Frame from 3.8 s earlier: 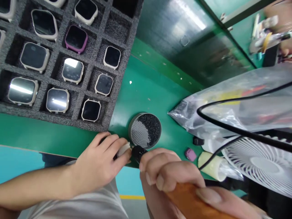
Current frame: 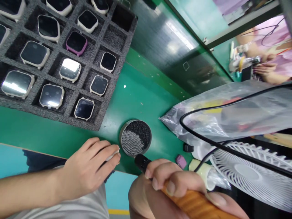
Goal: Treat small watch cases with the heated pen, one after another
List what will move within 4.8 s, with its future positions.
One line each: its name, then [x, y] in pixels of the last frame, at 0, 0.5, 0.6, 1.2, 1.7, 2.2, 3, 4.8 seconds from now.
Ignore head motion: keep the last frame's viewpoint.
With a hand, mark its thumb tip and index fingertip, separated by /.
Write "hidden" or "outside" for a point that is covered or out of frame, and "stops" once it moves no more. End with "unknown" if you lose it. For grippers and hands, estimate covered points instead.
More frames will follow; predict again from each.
orange electric pen tool with black tip: hidden hidden hidden [151, 191] [144, 187] [156, 190] [176, 194] hidden
left hand: [112, 161]/[119, 156] [113, 165]/[121, 161] [111, 164]/[120, 160] [112, 164]/[120, 159] [112, 164]/[120, 159] [110, 167]/[121, 160] [114, 167]/[121, 159] [116, 168]/[121, 159]

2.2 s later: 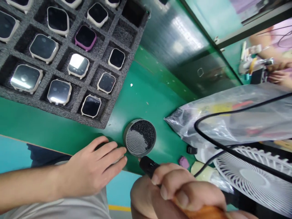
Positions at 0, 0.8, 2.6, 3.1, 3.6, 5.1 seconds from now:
orange electric pen tool with black tip: [163, 191] [186, 197] hidden [189, 201] [172, 197] [163, 198]
left hand: [114, 165]/[125, 159] [118, 166]/[125, 158] [120, 167]/[125, 159] [115, 164]/[123, 158] [120, 165]/[126, 159] [119, 163]/[126, 159]

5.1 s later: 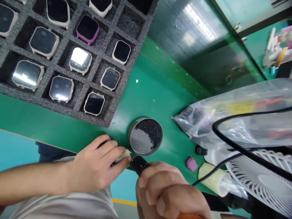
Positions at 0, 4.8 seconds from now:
white watch case: [122, 157] outside

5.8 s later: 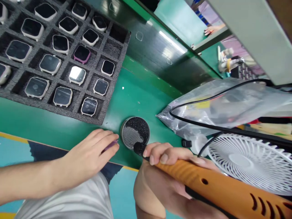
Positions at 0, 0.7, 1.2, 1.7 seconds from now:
orange electric pen tool with black tip: [208, 184] [171, 184] [162, 183] [158, 180]
purple watch case: [111, 145] [116, 152] stops
left hand: [110, 152]/[118, 146] [117, 159]/[124, 154] [118, 158]/[123, 154] [118, 159]/[123, 152]
right hand: outside/[198, 163] [200, 207]/[194, 184] [191, 201]/[164, 183] [181, 200]/[159, 191]

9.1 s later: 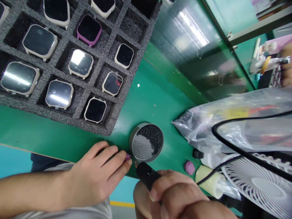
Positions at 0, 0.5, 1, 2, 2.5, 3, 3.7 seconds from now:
orange electric pen tool with black tip: hidden hidden [167, 200] outside outside [188, 217] [178, 217]

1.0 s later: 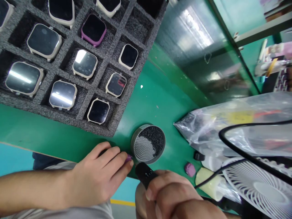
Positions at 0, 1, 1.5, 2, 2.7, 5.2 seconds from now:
orange electric pen tool with black tip: [169, 204] outside outside outside outside outside

